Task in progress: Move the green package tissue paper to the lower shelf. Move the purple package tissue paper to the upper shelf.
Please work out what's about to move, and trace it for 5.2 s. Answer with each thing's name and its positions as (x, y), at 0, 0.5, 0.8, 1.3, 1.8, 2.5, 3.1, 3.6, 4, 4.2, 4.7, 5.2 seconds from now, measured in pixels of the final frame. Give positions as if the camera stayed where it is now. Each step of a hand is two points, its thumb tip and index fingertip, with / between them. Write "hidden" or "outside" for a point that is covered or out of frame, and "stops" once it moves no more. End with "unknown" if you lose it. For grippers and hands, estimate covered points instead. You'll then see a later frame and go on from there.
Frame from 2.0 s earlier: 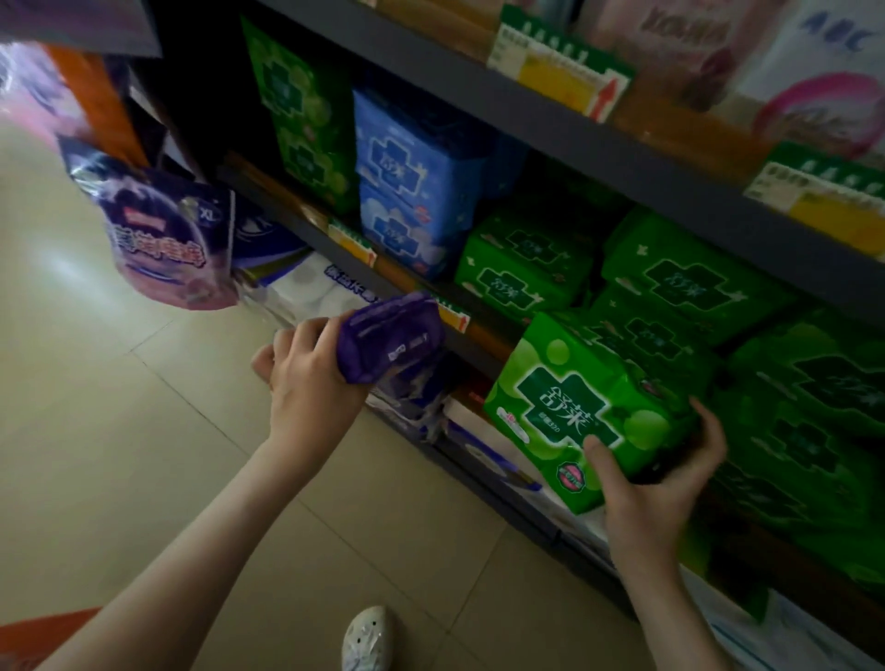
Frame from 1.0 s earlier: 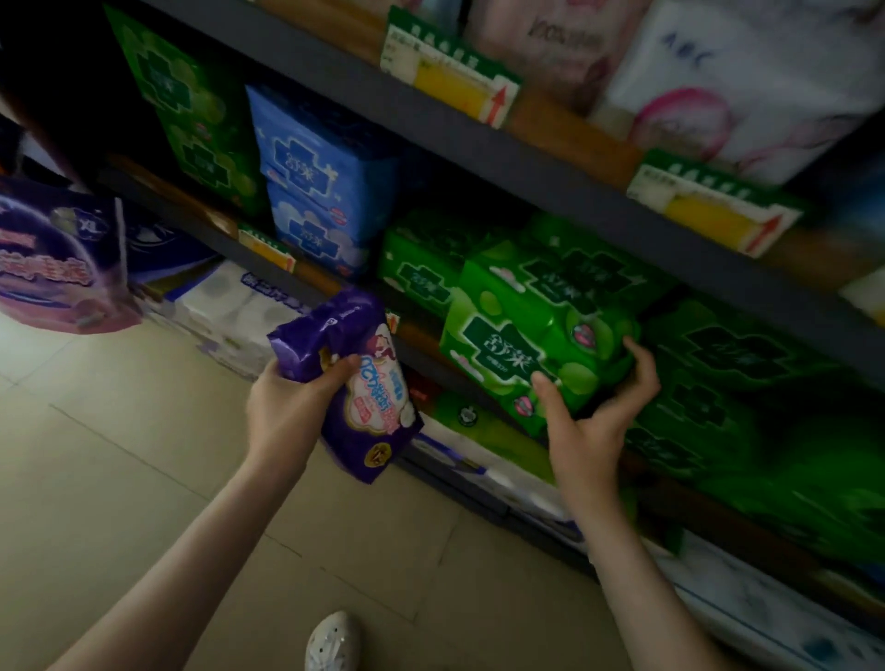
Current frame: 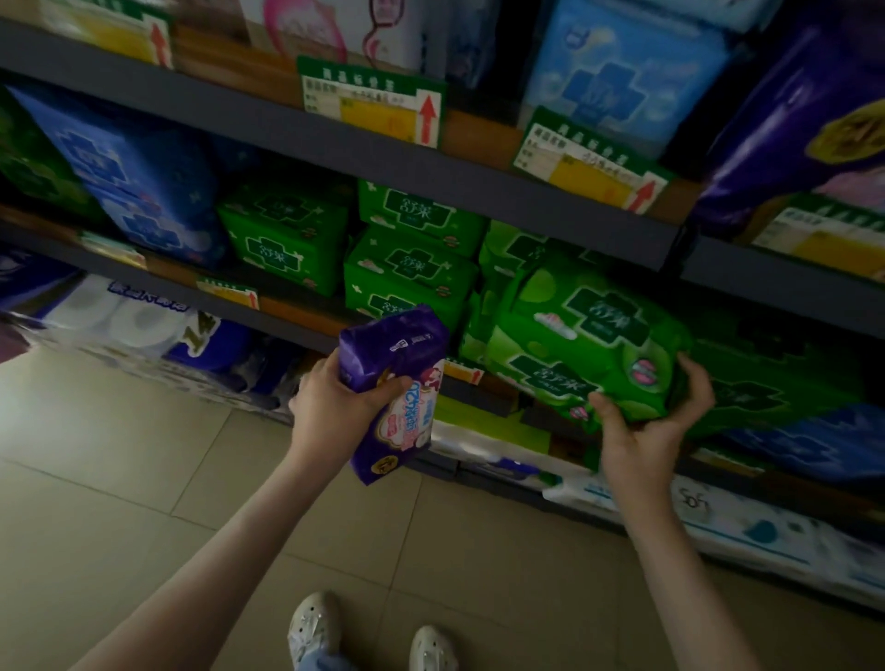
green tissue pack: (590, 332) (491, 384) (534, 316) (530, 300) (527, 304) stops
purple tissue pack: (397, 390) (371, 411) (357, 410) (378, 390) (832, 341) outside hidden outside hidden hidden outside outside
left hand: (411, 376)/(381, 353) (390, 388)/(356, 364) (376, 382)/(334, 364) (394, 384)/(343, 331) (854, 483)/(807, 229) outside outside outside outside outside unknown
right hand: (595, 394)/(670, 360) (528, 446)/(584, 391) (548, 389)/(619, 339) (564, 349)/(644, 286) (764, 466)/(871, 174) unknown

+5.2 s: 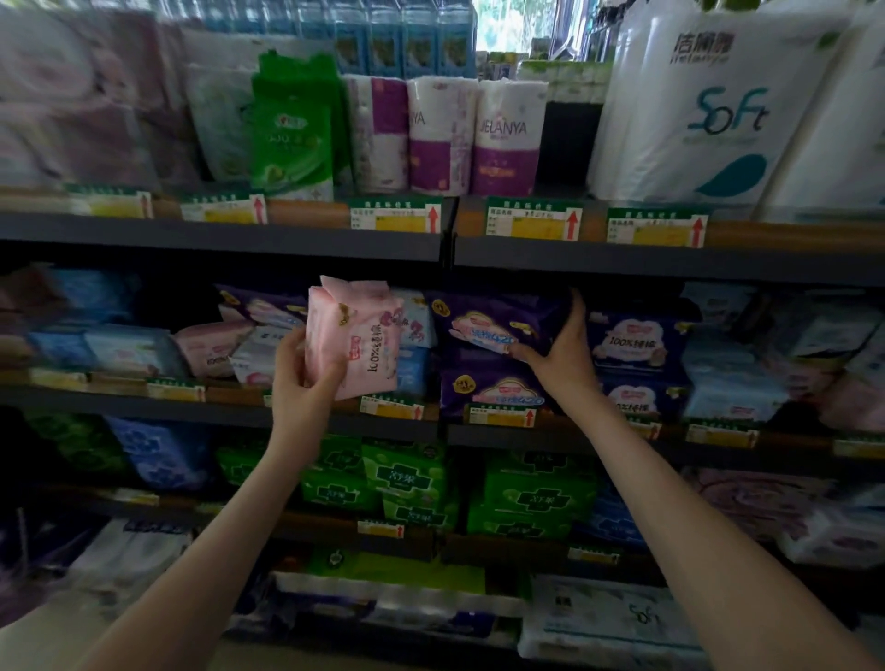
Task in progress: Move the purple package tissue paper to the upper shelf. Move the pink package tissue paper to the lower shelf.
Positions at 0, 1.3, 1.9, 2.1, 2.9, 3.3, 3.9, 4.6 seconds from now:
pink tissue pack: (354, 339) (414, 441) (367, 380) (324, 375) (286, 359) (367, 384) (850, 551) outside
left hand: (344, 356)/(314, 327) (415, 399)/(419, 378) (291, 378)/(296, 365) (234, 390)/(234, 364) (194, 354)/(210, 322) (286, 411)/(299, 373) (706, 557)/(736, 507) (851, 487)/outside
right hand: (506, 344)/(566, 287) (445, 461)/(401, 370) (378, 417)/(377, 340) (332, 413)/(340, 340) (287, 394)/(298, 330) (361, 420)/(384, 359) (823, 604)/outside outside

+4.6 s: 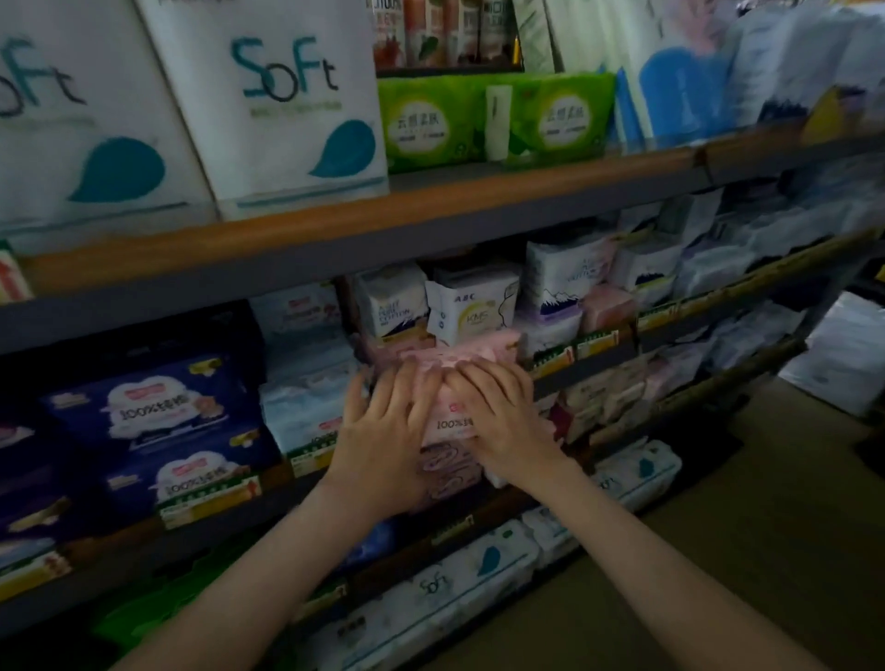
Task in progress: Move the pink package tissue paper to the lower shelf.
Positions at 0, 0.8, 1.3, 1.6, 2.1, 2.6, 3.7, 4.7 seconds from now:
pink tissue pack: (445, 398) (418, 360) (413, 361) (410, 362) (424, 370) stops
white ABC pack with yellow circle: (473, 303) (473, 303) (487, 298) (515, 305) (539, 318) (538, 333) (792, 277) (762, 276)
small white Pure Cotton pack with yellow stripe: (391, 302) (391, 302) (391, 302) (391, 302) (391, 294) (405, 321) (656, 307) (673, 331)
left hand: (427, 468)/(422, 369) (378, 421)/(378, 355) (411, 402)/(418, 347) (405, 412)/(426, 364) (407, 359)/(391, 294) (389, 363)/(393, 318) (684, 294)/(637, 279) (716, 295)/(645, 319)
right hand: (460, 426)/(451, 368) (460, 344)/(457, 301) (495, 331)/(509, 260) (525, 328)/(552, 274) (558, 336)/(573, 283) (557, 351)/(570, 298) (795, 299)/(829, 253) (786, 277)/(779, 244)

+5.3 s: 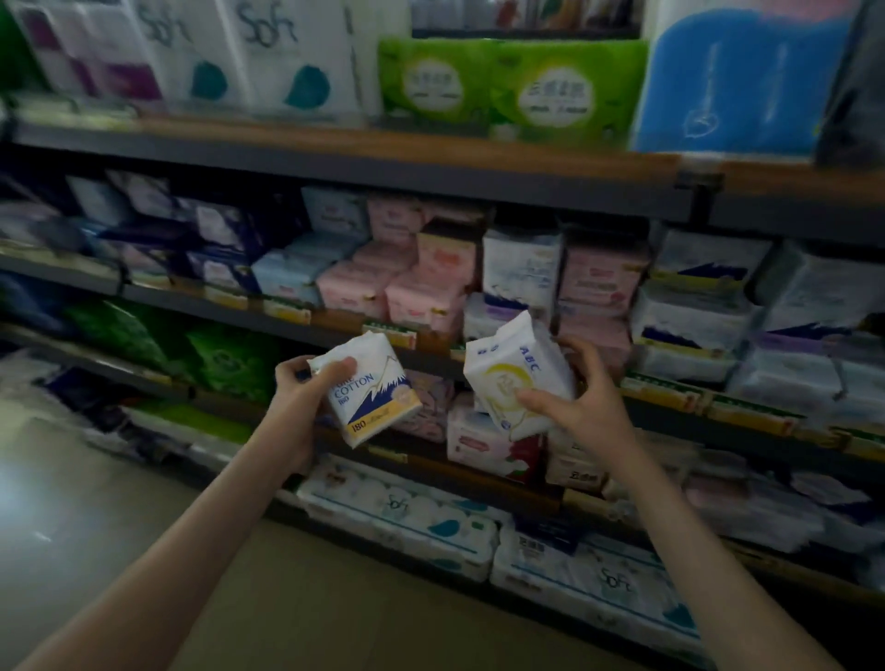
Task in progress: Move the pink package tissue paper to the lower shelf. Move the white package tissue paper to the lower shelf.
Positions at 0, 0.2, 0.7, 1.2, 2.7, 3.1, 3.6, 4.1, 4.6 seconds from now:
white ABC pack with yellow circle: (519, 375) (396, 358) (295, 375) (365, 412) (418, 262) stops
small white Pure Cotton pack with yellow stripe: (366, 387) (277, 377) (224, 393) (288, 417) (425, 342) (632, 407) outside outside outside
white Pure Cotton pack with purple stripe: (816, 293) (816, 293) (816, 293) (816, 293) (816, 293) (816, 293) (816, 293) (823, 300) (800, 339)
left hand: (350, 362)/(320, 356) (255, 352)/(239, 346) (211, 362)/(228, 378) (288, 396)/(284, 399) (408, 310)/(418, 294) (649, 386)/(625, 340) (799, 368)/(798, 327) (808, 323)/(815, 254) (770, 374)/(778, 306)
right hand: (514, 390)/(549, 337) (380, 367)/(414, 319) (273, 368)/(310, 349) (346, 411)/(380, 384) (416, 342)/(451, 315) (628, 421)/(645, 376) outside outside outside

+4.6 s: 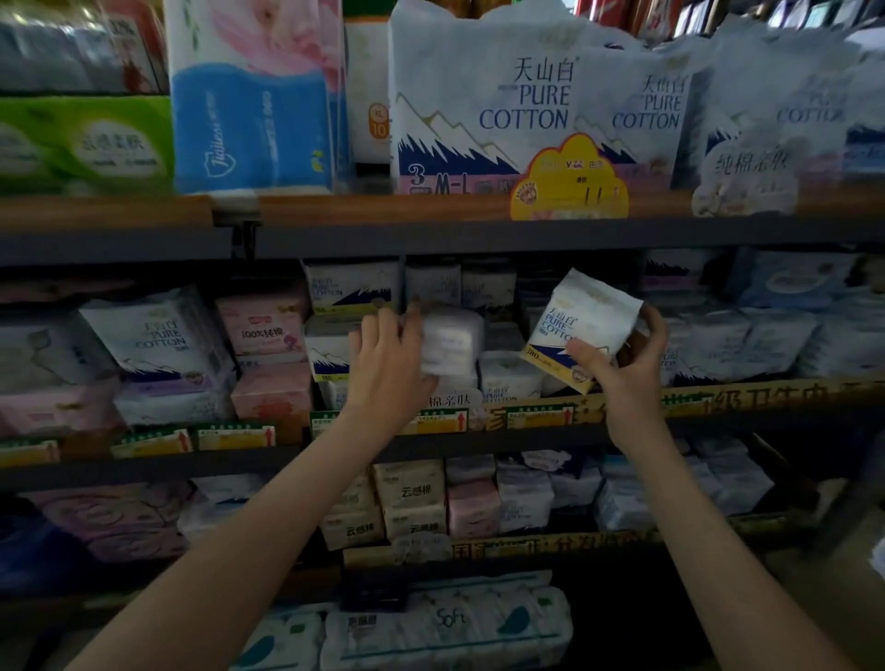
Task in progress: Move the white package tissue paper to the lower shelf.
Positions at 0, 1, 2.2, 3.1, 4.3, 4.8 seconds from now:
small white Pure Cotton pack with yellow stripe: (582, 329) (489, 312) (494, 300) stops
white Pure Cotton pack with purple stripe: (445, 342) (287, 325) (444, 414) (815, 448) outside outside
light blue Soft tissue pack: (792, 278) (792, 278) (792, 278) (792, 278) (805, 277) (806, 304)
left hand: (424, 380)/(404, 318) (279, 345)/(231, 322) (410, 350)/(402, 352) (767, 453)/(741, 412) (808, 332)/(805, 277) (811, 341)/(797, 296)
right hand: (574, 343)/(631, 303) (502, 339)/(506, 276) (409, 398)/(473, 325) (801, 425)/(853, 390) outside outside

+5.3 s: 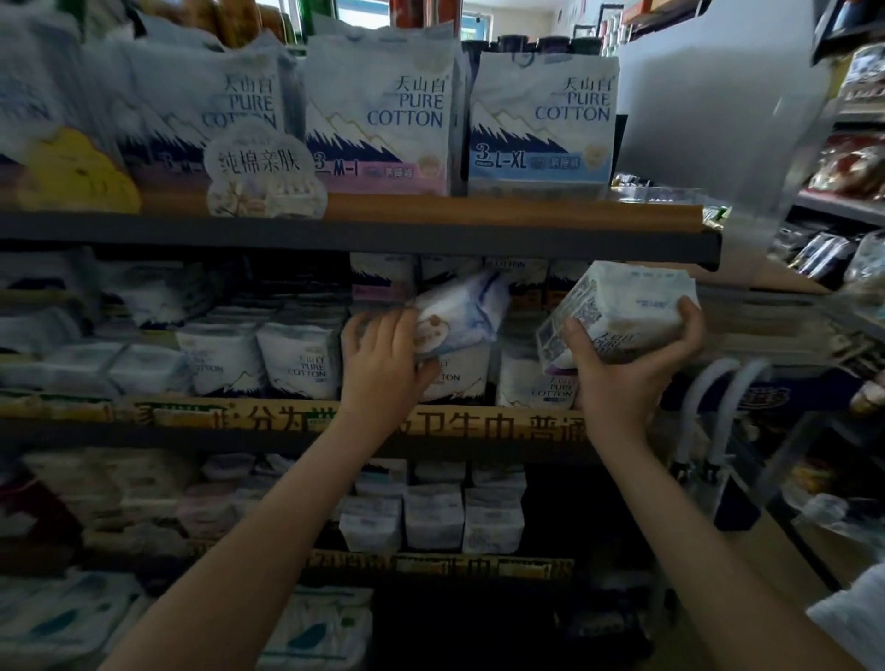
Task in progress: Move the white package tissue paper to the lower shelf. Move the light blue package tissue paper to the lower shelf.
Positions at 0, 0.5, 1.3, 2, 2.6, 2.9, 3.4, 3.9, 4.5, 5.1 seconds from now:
white Pure Cotton pack with purple stripe: (618, 315) (486, 306) (441, 292) (438, 292) (426, 282) hidden hidden hidden hidden hidden
light blue Soft tissue pack: (449, 317) (279, 325) (235, 363) (266, 410) (290, 423) (146, 462) outside outside outside outside
left hand: (428, 350)/(410, 316) (270, 357)/(239, 338) (176, 369)/(180, 345) (213, 397)/(215, 379) (251, 397)/(259, 383) (83, 424)/(103, 417) outside outside outside outside
right hand: (574, 320)/(680, 299) (442, 319)/(532, 279) (398, 320)/(491, 285) (425, 329)/(465, 305) (271, 399)/(296, 345) (110, 440)/(161, 394) outside outside outside outside

